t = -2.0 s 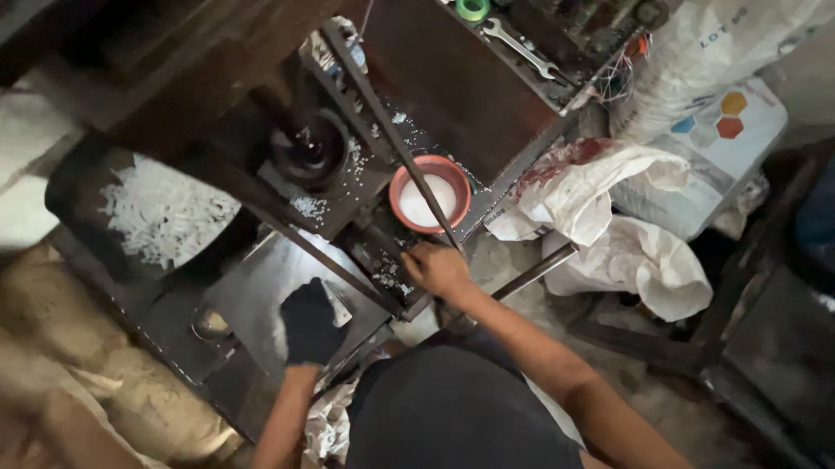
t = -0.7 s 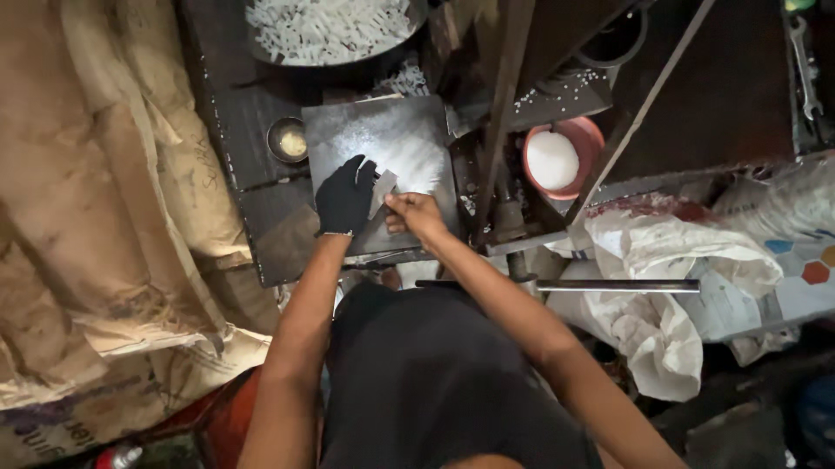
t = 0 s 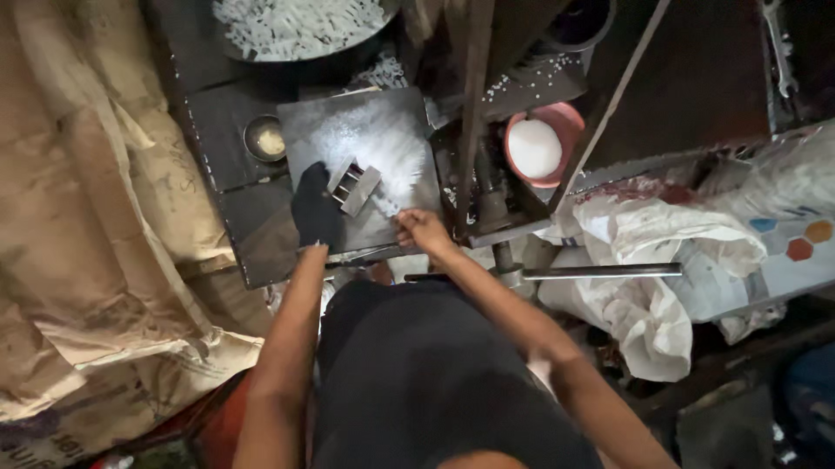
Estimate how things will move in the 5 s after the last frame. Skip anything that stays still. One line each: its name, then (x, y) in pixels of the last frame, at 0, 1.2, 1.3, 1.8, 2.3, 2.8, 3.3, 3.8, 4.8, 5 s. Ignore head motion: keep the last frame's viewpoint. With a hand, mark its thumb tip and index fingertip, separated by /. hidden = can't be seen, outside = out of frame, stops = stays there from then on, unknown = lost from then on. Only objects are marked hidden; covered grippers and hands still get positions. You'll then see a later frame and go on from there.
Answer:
steel mold block with guide pins: (363, 190) (360, 178) (360, 178) (360, 178) (360, 178) (360, 174) (405, 128) (443, 90) hidden hidden
flat steel mold half: hidden hidden hidden hidden (404, 197) (377, 181) hidden hidden hidden hidden
steel T-bar vise handle: (522, 274) (522, 274) (522, 274) (522, 274) (522, 274) (522, 274) (522, 274) (522, 274) (495, 260) (480, 259)
left hand: (321, 181)/(325, 170) (389, 218)/(379, 218) (414, 216)/(405, 205) (434, 133)/(425, 117) (394, 227)/(379, 212) (372, 203)/(337, 166) (408, 160)/(390, 118) (436, 117)/(421, 92) (369, 188)/(374, 183) (388, 208)/(392, 206)
right hand: (402, 215)/(396, 220) (417, 214)/(416, 206) (470, 201)/(472, 196) (506, 180)/(510, 178) (413, 211)/(431, 171) (375, 183)/(389, 162) (506, 178)/(507, 177) (506, 175)/(510, 183) (539, 249)/(549, 236) (503, 238)/(508, 237)

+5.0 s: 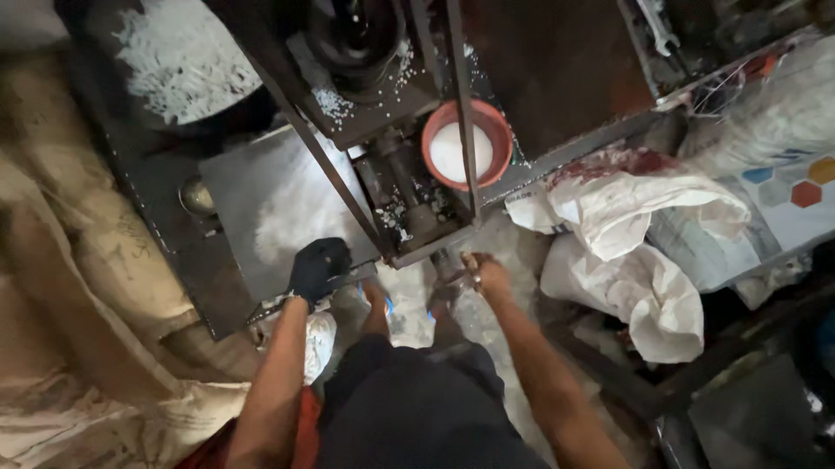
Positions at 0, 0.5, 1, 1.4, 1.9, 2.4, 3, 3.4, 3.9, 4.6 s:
steel T-bar vise handle: (451, 278) (475, 278) (475, 278) (481, 278) stops
left hand: (335, 247)/(342, 244) (386, 320)/(384, 314) (402, 320)/(398, 315) (402, 197)/(408, 201) (406, 197)/(417, 201) (403, 199)/(416, 203) (405, 201)/(416, 204) (405, 203)/(417, 208) (404, 206)/(415, 209) (402, 199)/(409, 204)
right hand: (462, 254)/(470, 251) (630, 200)/(605, 205) (623, 174)/(601, 199) (634, 155)/(625, 156) outside outside outside outside outside outside

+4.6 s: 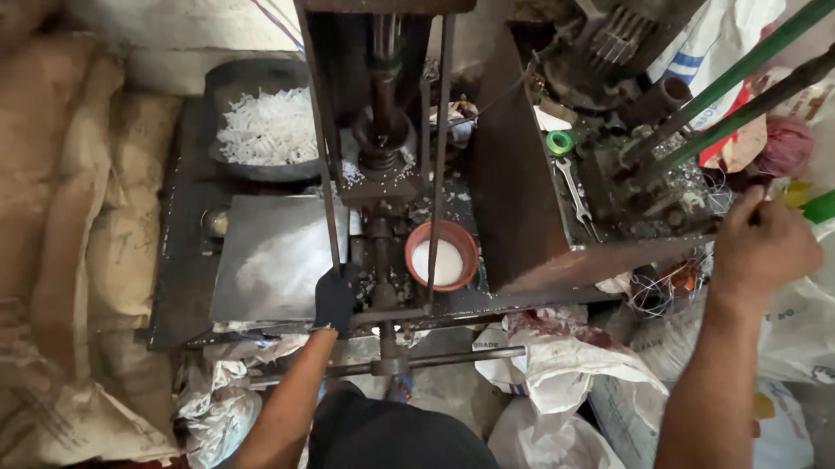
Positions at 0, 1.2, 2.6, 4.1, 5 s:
left hand: (355, 265)/(361, 274) (298, 388)/(291, 383) (320, 280)/(316, 271) (287, 264)/(266, 239) (251, 270)/(250, 267)
right hand: (757, 206)/(754, 230) (545, 339)/(534, 346) (375, 251)/(371, 266) (384, 233)/(394, 224) (288, 295)/(306, 274)

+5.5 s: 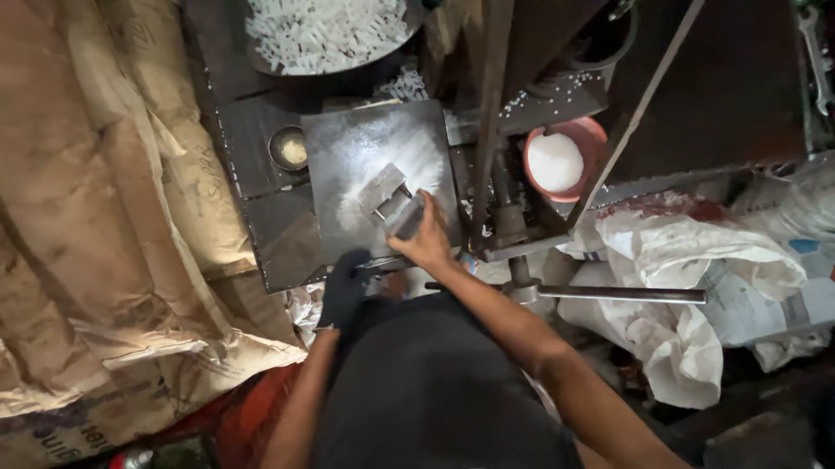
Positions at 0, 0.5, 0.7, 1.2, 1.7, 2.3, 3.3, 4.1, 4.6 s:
steel mold block with guide pins: (381, 189) (381, 189) (381, 189) (397, 176) (381, 199) (427, 193) (398, 188) (386, 193) (387, 195)
flat steel mold half: (406, 216) (441, 175) hidden hidden hidden hidden hidden hidden hidden
left hand: (367, 269)/(365, 251) (443, 189)/(434, 177) (451, 157)/(447, 138) (429, 143)/(418, 142) (401, 223)/(377, 177) (426, 232)/(414, 158) (389, 203)/(376, 150) (369, 165)/(367, 161) (345, 214)/(339, 194)
right hand: (388, 238)/(424, 187) (505, 214)/(506, 209) (528, 200)/(530, 194) (524, 203)/(528, 197) (523, 203)/(526, 204) (518, 197)/(524, 206) (475, 229)/(475, 223) (404, 211)/(400, 216) (433, 219)/(425, 223)

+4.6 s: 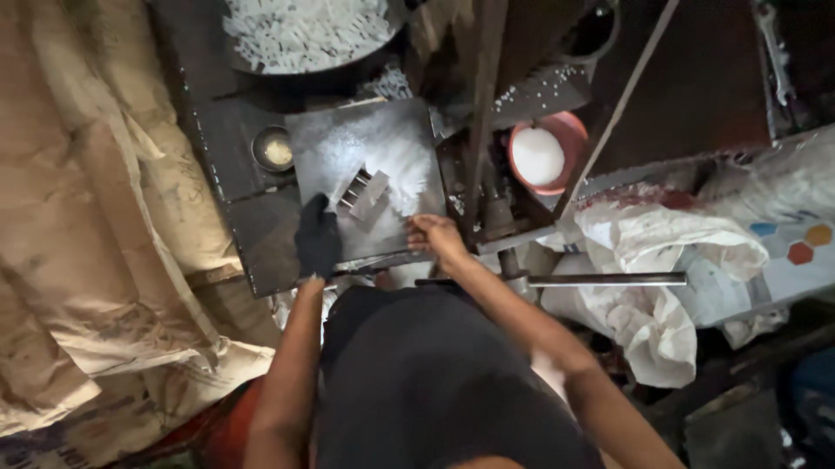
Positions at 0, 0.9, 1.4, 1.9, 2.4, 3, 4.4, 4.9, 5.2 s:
steel mold block with guide pins: (370, 195) (354, 187) (360, 189) (360, 189) (360, 189) (355, 179) (435, 105) hidden hidden
flat steel mold half: hidden hidden hidden hidden (406, 206) (375, 186) hidden hidden hidden
steel T-bar vise handle: (524, 281) (524, 281) (524, 281) (524, 281) (524, 281) (524, 281) (524, 281) (524, 281) (495, 274)
left hand: (328, 216)/(321, 196) (363, 205)/(345, 194) (398, 241)/(400, 235) (440, 138)/(432, 133) (403, 237)/(391, 220) (352, 207)/(339, 173) (434, 130)/(418, 108) (439, 134)/(441, 131) (394, 221)/(401, 220)
right hand: (418, 218)/(410, 222) (376, 166)/(358, 154) (427, 287)/(427, 283) (507, 188)/(510, 184) (474, 218)/(480, 205) (370, 199)/(388, 173) (493, 197)/(496, 194) (505, 194)/(509, 192) (542, 276)/(549, 263)

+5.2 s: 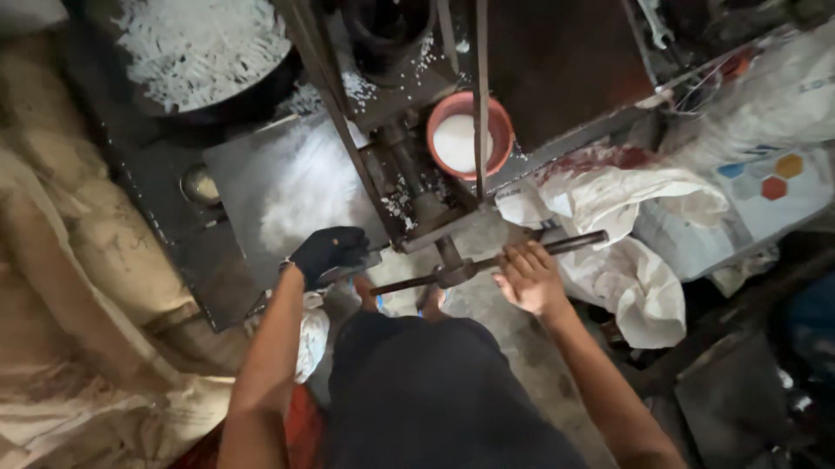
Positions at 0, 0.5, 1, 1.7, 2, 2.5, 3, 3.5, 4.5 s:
steel T-bar vise handle: (461, 272) (463, 283) (467, 271) (480, 263) (477, 273) stops
left hand: (350, 240)/(359, 237) (372, 267)/(379, 269) (387, 318)/(391, 314) (415, 224)/(400, 206) (405, 185)/(406, 187) (401, 192)/(410, 193) stops
right hand: (494, 269)/(499, 254) (446, 272)/(436, 278) (596, 187)/(573, 197) (604, 159)/(588, 172) outside outside outside outside outside

